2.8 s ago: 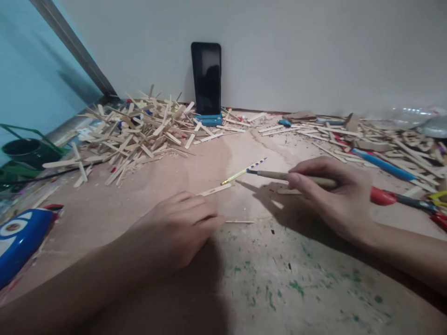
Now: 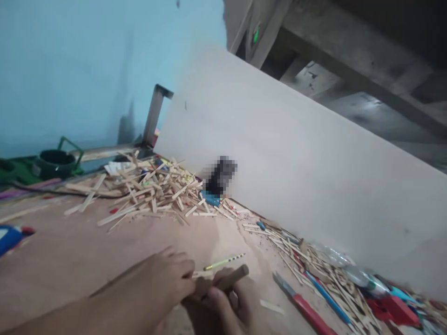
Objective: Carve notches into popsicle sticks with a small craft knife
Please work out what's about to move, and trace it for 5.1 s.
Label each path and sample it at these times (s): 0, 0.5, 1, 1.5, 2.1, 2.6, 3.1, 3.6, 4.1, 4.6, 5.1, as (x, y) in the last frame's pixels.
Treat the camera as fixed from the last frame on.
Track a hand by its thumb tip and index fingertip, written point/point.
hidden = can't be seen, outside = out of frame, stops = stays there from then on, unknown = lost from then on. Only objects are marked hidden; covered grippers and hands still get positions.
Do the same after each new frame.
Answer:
wooden-handled craft knife: (223, 282) (226, 281) (229, 281) (222, 277) (224, 273) (229, 275) (239, 268) (245, 279) stops
wooden popsicle stick: hidden hidden hidden (195, 306) (195, 299) (197, 296) (200, 295) stops

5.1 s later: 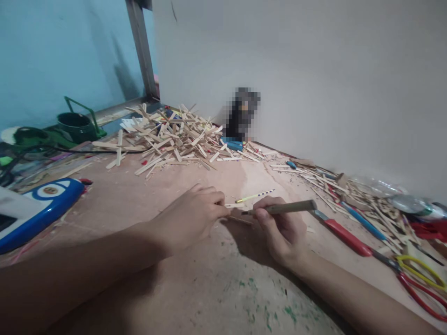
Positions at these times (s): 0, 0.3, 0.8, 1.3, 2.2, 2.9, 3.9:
wooden-handled craft knife: (279, 208) (277, 208) (277, 208) (273, 206) (269, 205) (278, 201) (265, 225)
wooden popsicle stick: (237, 220) (238, 220) (238, 220) (238, 220) (238, 220) (232, 233) (234, 248)
left hand: (224, 227)/(224, 214) (223, 227)/(224, 214) (223, 227)/(224, 214) (223, 227)/(224, 214) (223, 226)/(224, 213) (217, 219)/(216, 235) (228, 230)/(221, 250)
right hand: (241, 214)/(243, 209) (242, 214)/(243, 209) (241, 214)/(242, 210) (241, 213)/(242, 210) (239, 214)/(240, 210) (252, 194)/(247, 193) (260, 229)/(251, 224)

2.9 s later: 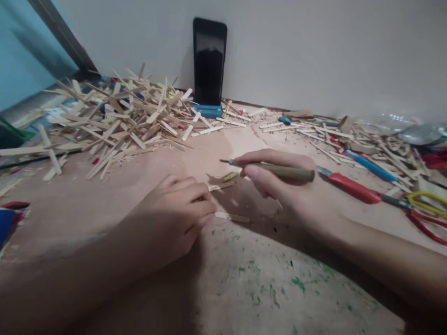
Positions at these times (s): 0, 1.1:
wooden-handled craft knife: (271, 170) (261, 201)
wooden popsicle stick: (225, 216) (228, 234)
left hand: (204, 205)/(209, 221) (216, 218)/(215, 238)
right hand: (235, 169)/(231, 168) (255, 207)/(243, 204)

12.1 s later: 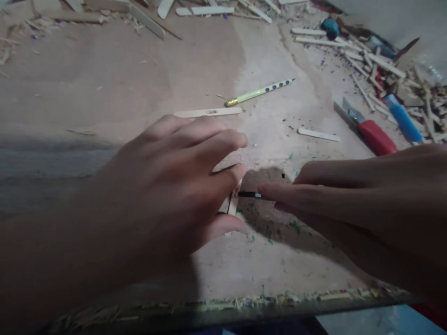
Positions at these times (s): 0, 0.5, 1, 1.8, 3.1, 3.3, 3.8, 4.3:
wooden-handled craft knife: (261, 195) (256, 196) (251, 196) (263, 194) (247, 193) (255, 190) (266, 190) (257, 192)
left hand: (242, 210)/(239, 176) (235, 208)/(232, 184) (237, 205)/(226, 187) (247, 219)/(229, 176) (239, 214)/(229, 180) (237, 214)/(226, 180) (241, 218)/(218, 183) (241, 212)/(231, 172)

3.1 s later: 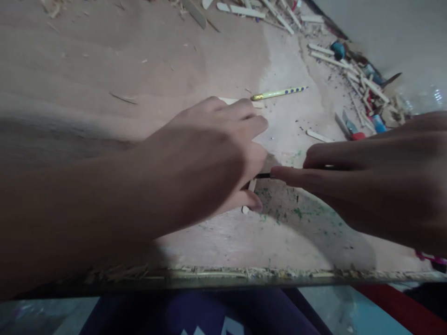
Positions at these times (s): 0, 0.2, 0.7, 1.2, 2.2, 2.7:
wooden-handled craft knife: (269, 176) (274, 175) (277, 179) (277, 177) (296, 179) hidden
wooden popsicle stick: (251, 185) (251, 184) (251, 182) (249, 181) (258, 178) (267, 169)
left hand: (250, 199)/(243, 168) (247, 200)/(240, 168) (254, 202)/(233, 170) (252, 198)/(246, 162) (252, 193)/(254, 181) (267, 170)/(251, 181)
right hand: (314, 172)/(283, 176) (311, 172)/(275, 177) (275, 185)/(270, 177) (314, 178)/(278, 175) (313, 180)/(287, 176) unknown

